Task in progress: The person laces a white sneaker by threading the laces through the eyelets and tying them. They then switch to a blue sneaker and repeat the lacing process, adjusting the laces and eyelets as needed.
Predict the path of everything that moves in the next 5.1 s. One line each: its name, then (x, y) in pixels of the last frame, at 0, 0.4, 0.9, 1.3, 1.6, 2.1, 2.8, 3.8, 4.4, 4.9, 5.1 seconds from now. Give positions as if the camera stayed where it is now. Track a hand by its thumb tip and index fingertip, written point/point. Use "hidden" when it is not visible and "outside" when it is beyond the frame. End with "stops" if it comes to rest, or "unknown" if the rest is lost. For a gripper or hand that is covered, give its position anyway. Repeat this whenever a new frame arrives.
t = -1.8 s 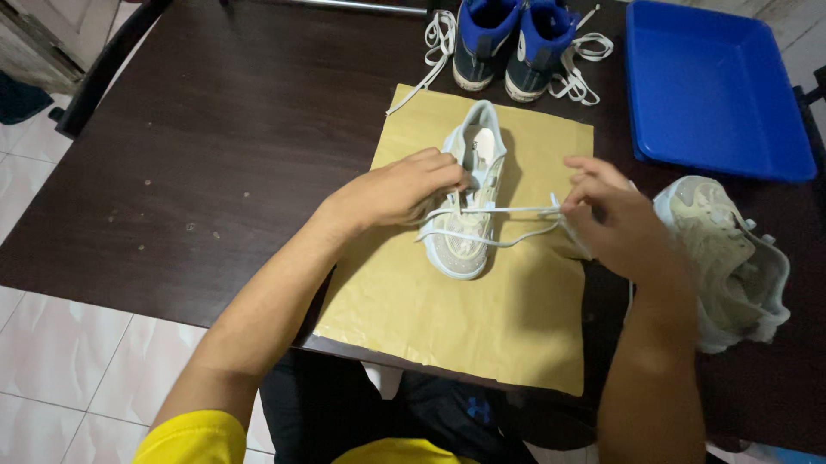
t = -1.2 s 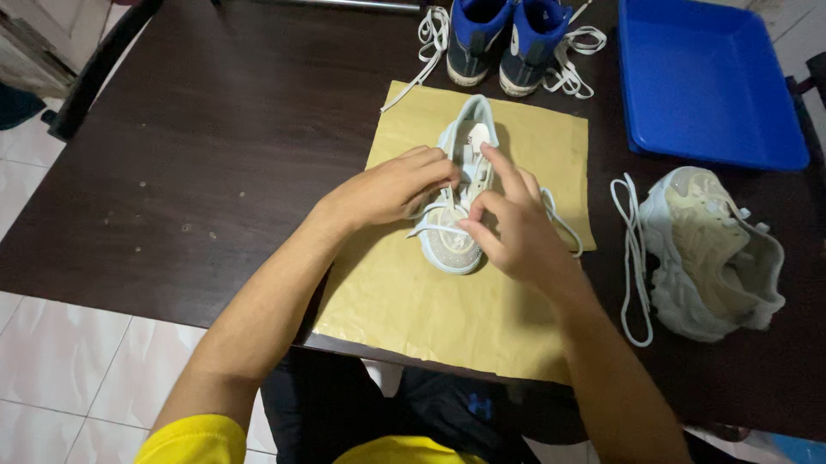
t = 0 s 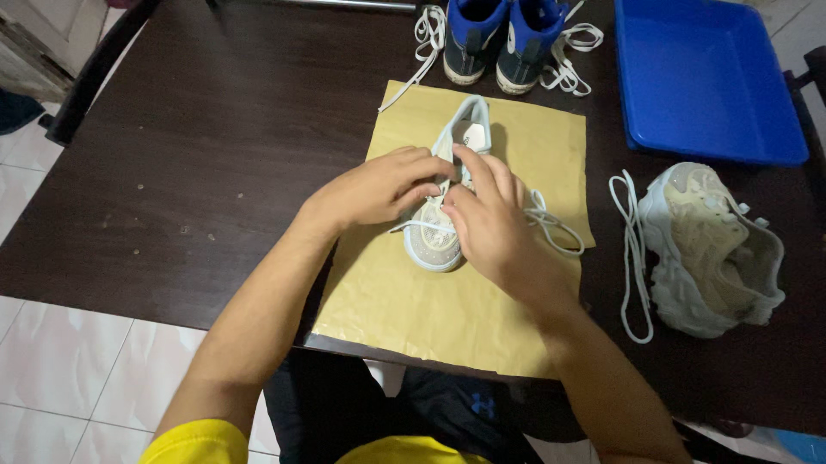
white shoelace: (547, 222) (549, 222) (554, 220) (553, 219) (554, 219) (555, 224) (494, 180) (478, 188) (474, 180) (473, 188) (420, 172)
left hand: (438, 194)/(449, 179) (444, 195)/(449, 192) (443, 214)/(451, 202) (442, 213)/(442, 199) (443, 209)/(438, 194) (449, 211)/(445, 198) (466, 200)/(459, 178) (437, 186)/(437, 182) (439, 163)/(442, 160) (310, 174)/(305, 164) (411, 198)/(426, 149)
right hand: (448, 213)/(449, 204) (461, 206)/(462, 205) (461, 199)/(463, 188) (467, 196)/(471, 189) (468, 191)/(469, 180) (482, 182)/(484, 180) (506, 177)/(504, 179) (495, 186)/(494, 194) (483, 195)/(476, 203) (507, 196)/(498, 208) (452, 195)/(436, 198)

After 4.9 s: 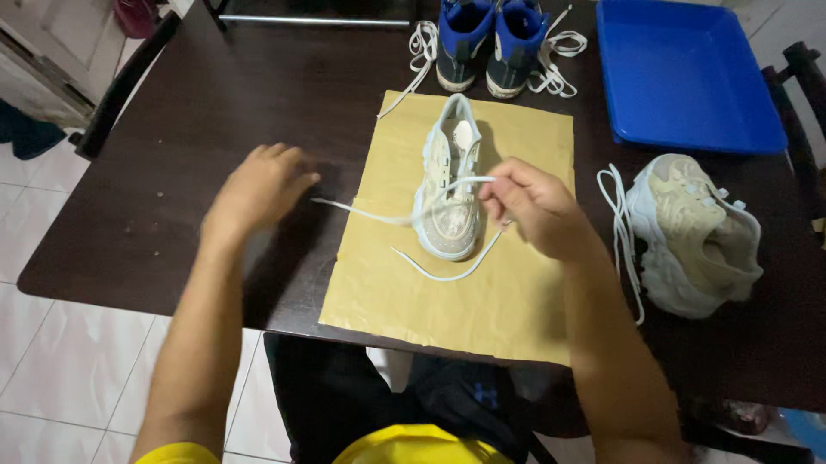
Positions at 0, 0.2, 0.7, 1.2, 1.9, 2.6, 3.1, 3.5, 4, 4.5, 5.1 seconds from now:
white sneaker: (450, 178) (450, 178) (450, 178) (450, 178) (455, 183) (704, 179) outside (781, 235) (756, 231) (784, 258) (784, 258)
white shoelace: (465, 184) (412, 167) (505, 129) (350, 194) (401, 189) (401, 189) (401, 189) (401, 189) (401, 189) (401, 189) (387, 212)
left hand: (313, 176)/(309, 167) (405, 187)/(417, 144) (343, 184)/(350, 212) (313, 59)/(338, 93) (456, 220)/(426, 168) (603, 221)/(673, 135) (762, 318)/(771, 227) (762, 318)/(760, 247) (754, 319)/(753, 245) (572, 261)/(575, 226) (365, 224)/(368, 213)
right hand: (494, 187)/(487, 199) (441, 182)/(427, 185) (685, 53)/(669, 60) (411, 261)/(413, 257) (499, 151)/(462, 129) (799, 240)/outside outside outside (820, 266)/outside (651, 260)/(670, 240) (388, 179)/(416, 179)

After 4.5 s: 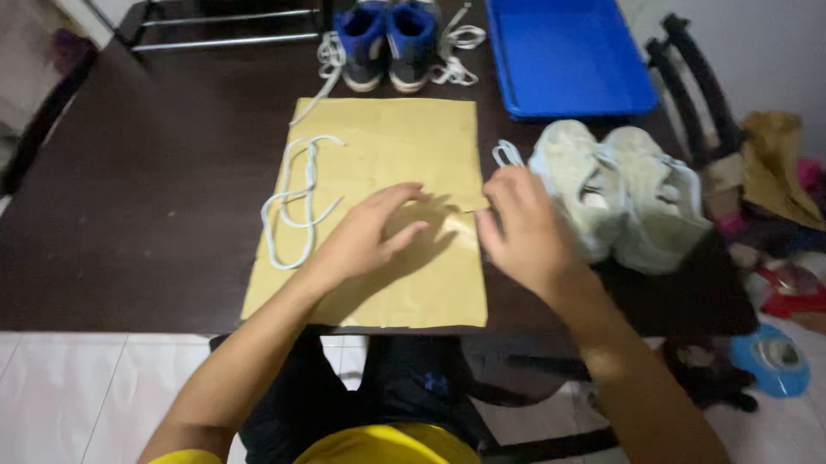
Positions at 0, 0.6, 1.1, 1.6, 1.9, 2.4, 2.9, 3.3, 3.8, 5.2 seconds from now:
white shoelace: (302, 200) (286, 213) (293, 220) (402, 131) (525, 131) (529, 196) (520, 196) (532, 190) stops
left hand: (421, 228)/(421, 197) (247, 226)/(252, 216) (195, 188)/(177, 152) (323, 111)/(332, 135) (484, 155)/(484, 161) (524, 154)/(542, 158) (512, 192)/(514, 178) (411, 176)/(422, 159) (244, 228)/(254, 210) outside
right hand: (480, 215)/(488, 194) (261, 181)/(296, 178) (252, 194)/(257, 176) (421, 157)/(420, 171) (559, 116)/(554, 123) (526, 255)/(545, 255) (500, 259)/(508, 246) (443, 234)/(443, 212) (342, 223)/(348, 211) outside

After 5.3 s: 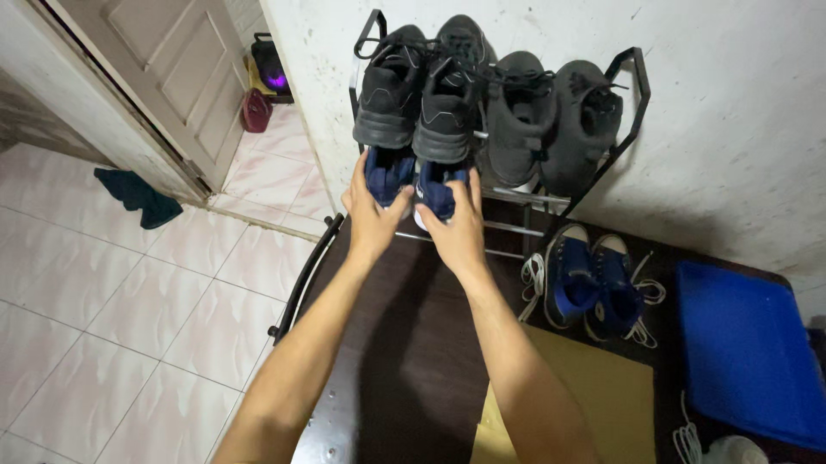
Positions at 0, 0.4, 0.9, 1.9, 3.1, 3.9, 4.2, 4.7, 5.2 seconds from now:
navy sneaker with white sole: (388, 173) (391, 197) (387, 296) (345, 460) outside outside outside outside outside
navy sneaker with white sole: (439, 186) (446, 205) (441, 302) (395, 463) (507, 463) outside (414, 422) (389, 430) (385, 427)
left hand: (411, 193)/(363, 151) (413, 247)/(363, 204) (403, 357)/(354, 317) (289, 452)/(292, 417) outside outside/(507, 451) (426, 437)/(415, 405) (419, 448)/(411, 417) (520, 461)/(534, 456)
right hand: (419, 206)/(445, 182) (422, 254)/(448, 232) (422, 376)/(437, 350) (410, 455)/(388, 435) (540, 445)/(558, 433) outside outside outside/(592, 461) outside

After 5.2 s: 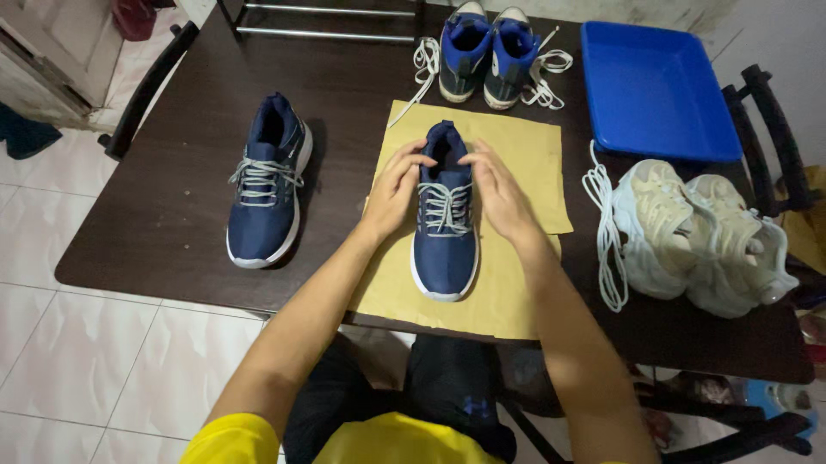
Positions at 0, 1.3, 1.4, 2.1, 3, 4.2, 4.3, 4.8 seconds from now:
left hand: (417, 169)/(432, 164) (426, 179)/(427, 172) (429, 181)/(431, 171) (437, 197)/(431, 187) (274, 72)/(263, 73) (365, 145)/(305, 104) (388, 153)/(370, 119) (462, 202)/(453, 190)
right hand: (476, 161)/(462, 159) (596, 131)/(599, 148) (577, 136)/(574, 141) (552, 150)/(547, 155) (488, 192)/(458, 163) (572, 134)/(586, 119) (548, 138)/(552, 126) (472, 174)/(470, 175)

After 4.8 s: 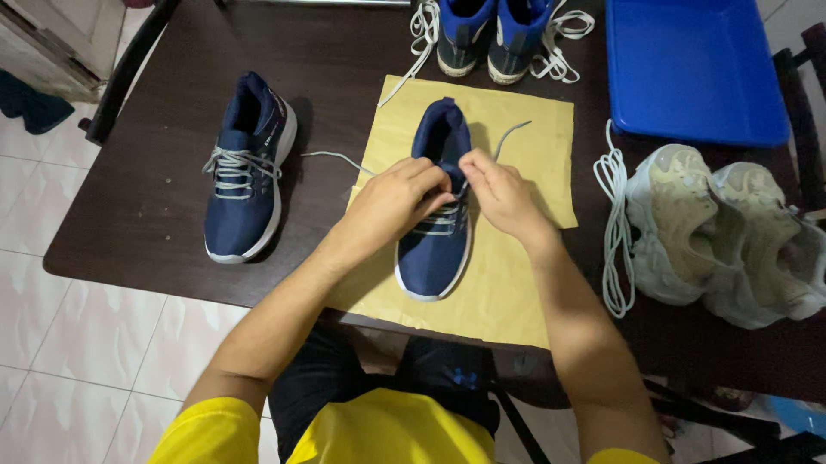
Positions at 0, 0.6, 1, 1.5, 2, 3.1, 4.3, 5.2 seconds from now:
navy sneaker with white sole: (436, 202) (450, 203) (452, 203) (457, 205) (456, 204) (457, 204) (451, 209) (446, 208)
grey shoelace: (443, 210) (447, 207) (461, 215) (460, 210) (455, 209) (446, 209) stops
left hand: (451, 202)/(440, 188) (432, 201)/(426, 197) (469, 212)/(467, 200) (443, 211)/(436, 188) (419, 230)/(412, 224) (354, 214)/(347, 203) (419, 177)/(448, 164) (427, 168)/(444, 152)
right hand: (467, 167)/(465, 167) (480, 168)/(474, 165) (485, 170)/(480, 166) (486, 168)/(481, 164) (485, 169)/(481, 164) (484, 165)/(480, 163) (442, 207)/(448, 199) (450, 202)/(458, 191)

